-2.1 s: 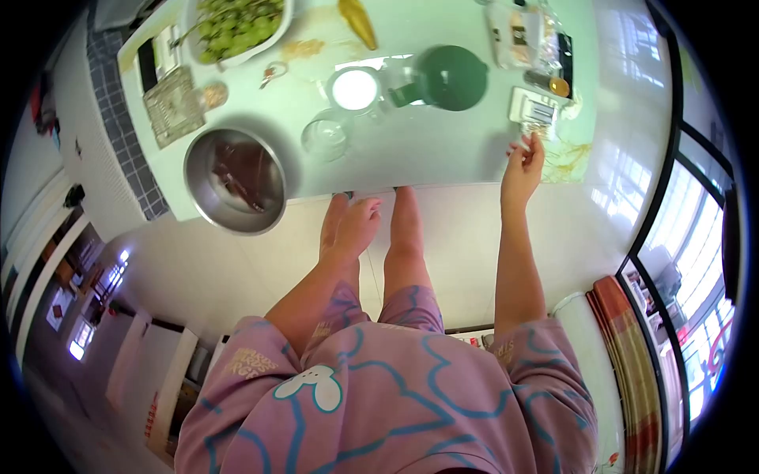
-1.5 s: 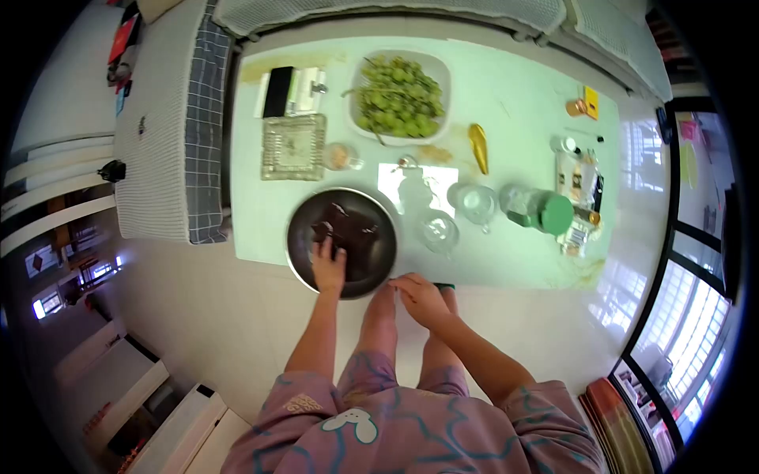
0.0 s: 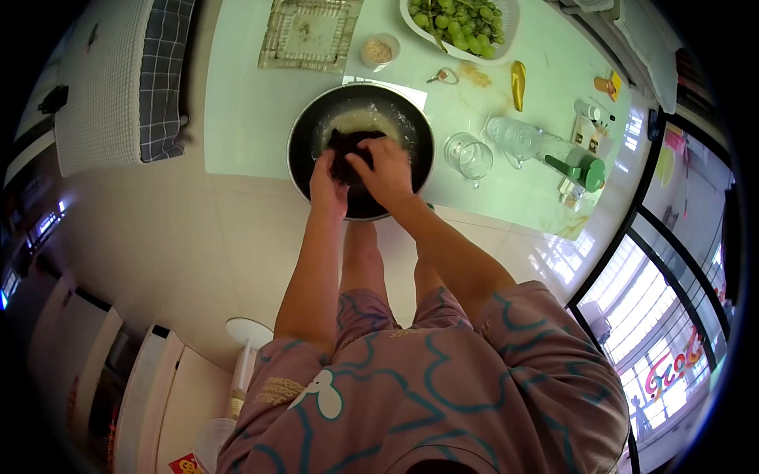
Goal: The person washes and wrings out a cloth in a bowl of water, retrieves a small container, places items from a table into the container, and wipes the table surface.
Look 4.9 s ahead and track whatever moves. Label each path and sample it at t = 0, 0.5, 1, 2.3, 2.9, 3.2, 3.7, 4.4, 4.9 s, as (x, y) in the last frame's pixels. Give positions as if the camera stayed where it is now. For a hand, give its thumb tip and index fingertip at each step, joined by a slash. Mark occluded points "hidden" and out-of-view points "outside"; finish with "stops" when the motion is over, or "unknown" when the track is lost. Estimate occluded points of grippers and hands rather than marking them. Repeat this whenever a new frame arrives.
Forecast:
dark brown cloth: (350, 154) (353, 160) (361, 148) (339, 150) (364, 145) (356, 151) (360, 153) (356, 152) (353, 177)
left hand: (326, 152)/(335, 146) (306, 167)/(307, 156) (360, 154)/(346, 129) (339, 171)/(325, 146) (341, 168)/(324, 139) (346, 180)/(334, 137) (304, 183)/(310, 157) (352, 154)/(332, 134) (330, 147)/(350, 144)
right hand: (358, 152)/(363, 142) (402, 138)/(405, 130) (373, 155)/(366, 128) (345, 172)/(349, 162) (354, 168)/(356, 167) (353, 169)/(354, 165) (410, 144)/(414, 132) (364, 157)/(357, 139) (369, 197)/(359, 172)

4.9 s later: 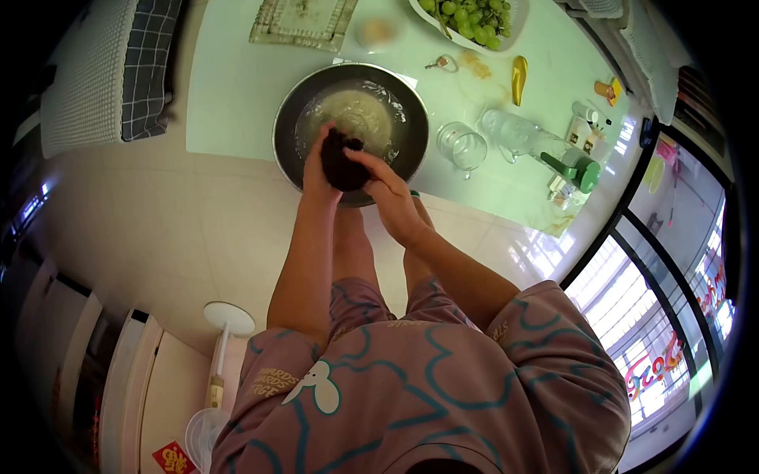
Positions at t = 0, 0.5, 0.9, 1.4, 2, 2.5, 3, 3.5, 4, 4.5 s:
dark brown cloth: (343, 161) (360, 148) (362, 144) (358, 140) (354, 136) (365, 138) (362, 141) (359, 143) (356, 146) (342, 158)
left hand: (320, 128)/(341, 126) (342, 116)/(349, 117) (371, 133)/(375, 126) (377, 135)/(372, 136) (368, 122)/(369, 120) (384, 156)/(381, 148) (390, 145)/(380, 154) (373, 129)/(369, 145) (357, 123)/(361, 150) (301, 127)/(314, 154)
right hand: (360, 184)/(350, 156) (365, 124)/(355, 124) (376, 125)/(367, 113) (373, 107)/(344, 122) (364, 121)/(341, 127) (381, 112)/(349, 126) (355, 135)/(350, 148) (342, 161)/(348, 151) (348, 142)/(347, 142) (351, 139)/(353, 146)

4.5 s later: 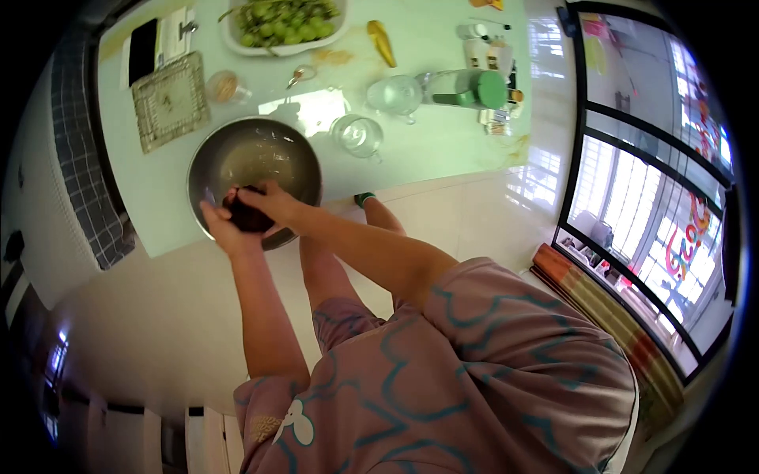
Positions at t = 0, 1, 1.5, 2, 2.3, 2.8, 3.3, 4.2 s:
dark brown cloth: (248, 210) (286, 301) (342, 398) outside outside outside outside outside
left hand: (205, 203)/(223, 219) (269, 275)/(268, 257) outside/(373, 451) outside outside outside outside outside
right hand: (241, 193)/(258, 193) (205, 334)/(183, 322) (329, 295)/(269, 307) unknown

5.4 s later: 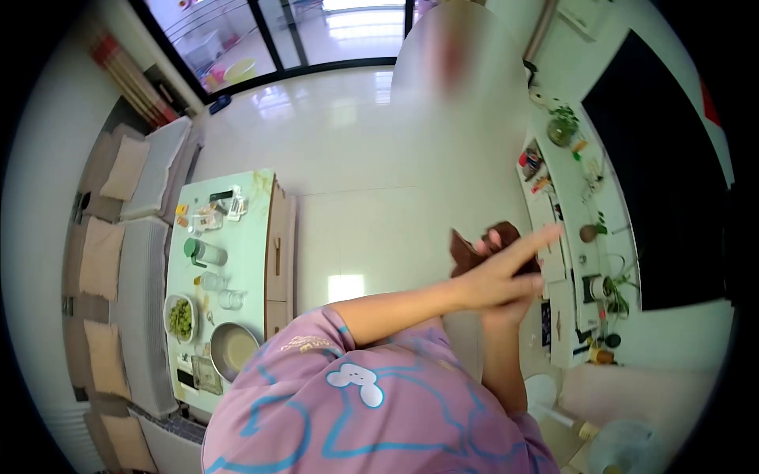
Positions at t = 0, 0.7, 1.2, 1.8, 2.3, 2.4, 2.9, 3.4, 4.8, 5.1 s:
dark brown cloth: (489, 251) (372, 64) (392, 7) outside outside outside outside outside hidden hidden
black-framed sliding glass door: (346, 26) (346, 26) (346, 26) (346, 26) (346, 26) outside outside outside (303, 71) (303, 71)
left hand: (538, 287)/(556, 233) (400, 66)/(403, 72) (386, 3)/(390, 9) outside (341, 1)/(342, 3) outside (345, 16)/(343, 21) outside (366, 4)/(365, 8) (366, 1)/(365, 4)
right hand: (542, 268)/(517, 233) (384, 67)/(371, 54) (394, 18)/(396, 9) outside outside outside outside outside outside outside

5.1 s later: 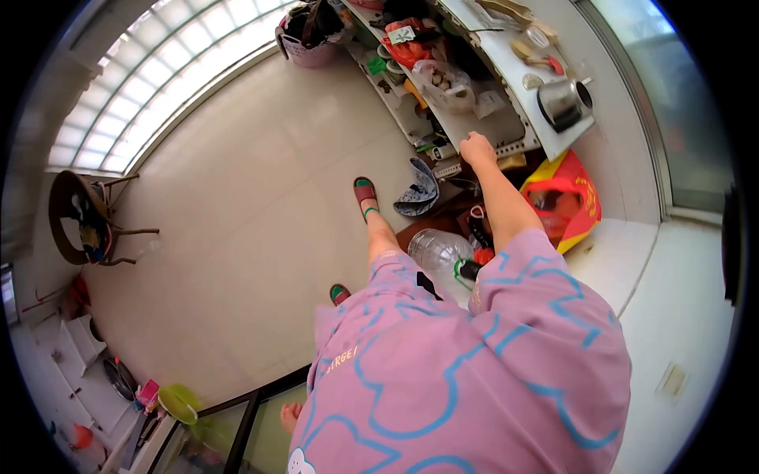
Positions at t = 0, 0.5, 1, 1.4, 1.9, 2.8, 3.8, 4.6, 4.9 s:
dark brown cloth: hidden hidden hidden hidden hidden (390, 130) (229, 201) (344, 408) (391, 461)
dark blue square plastic container: hidden hidden hidden (450, 55) (330, 117) (381, 118) (231, 277) (329, 425) (393, 463)
left hand: (286, 405)/(286, 402) (279, 342)/(283, 343) (270, 298)/(274, 302) (287, 208)/(287, 214) (311, 146)/(305, 137) (350, 131)/(343, 106) (234, 310)/(223, 304) (338, 439)/(340, 436) (418, 471)/(414, 465)
right hand: (467, 141)/(468, 138) (473, 83)/(477, 84) (469, 77)/(474, 80) (456, 84)/(456, 84) (383, 146)/(381, 146) (388, 105)/(382, 123) (208, 190)/(220, 187) (356, 415)/(356, 404) (390, 471)/(389, 465)

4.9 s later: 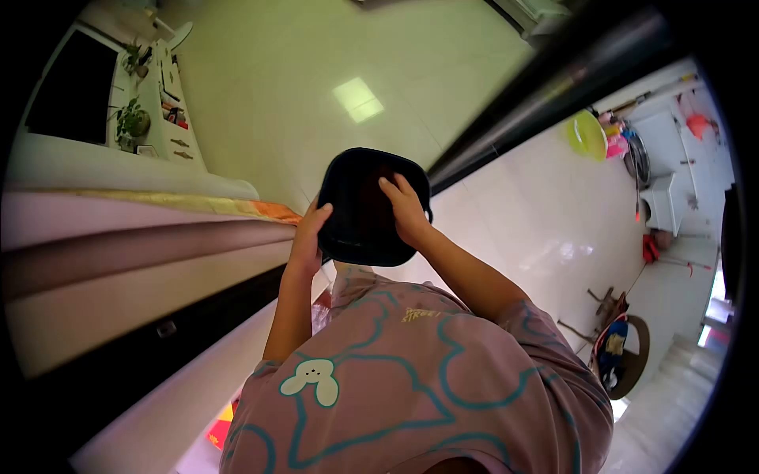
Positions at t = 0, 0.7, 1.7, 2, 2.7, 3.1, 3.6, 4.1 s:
dark brown cloth: (375, 201) (353, 29) outside outside outside stops
dark blue square plastic container: (374, 207) (291, 13) outside outside outside stops
left hand: (331, 205)/(334, 189) (270, 14)/(267, 11) outside outside outside outside outside outside
right hand: (378, 182)/(375, 175) (349, 28)/(356, 35) outside outside outside outside outside outside

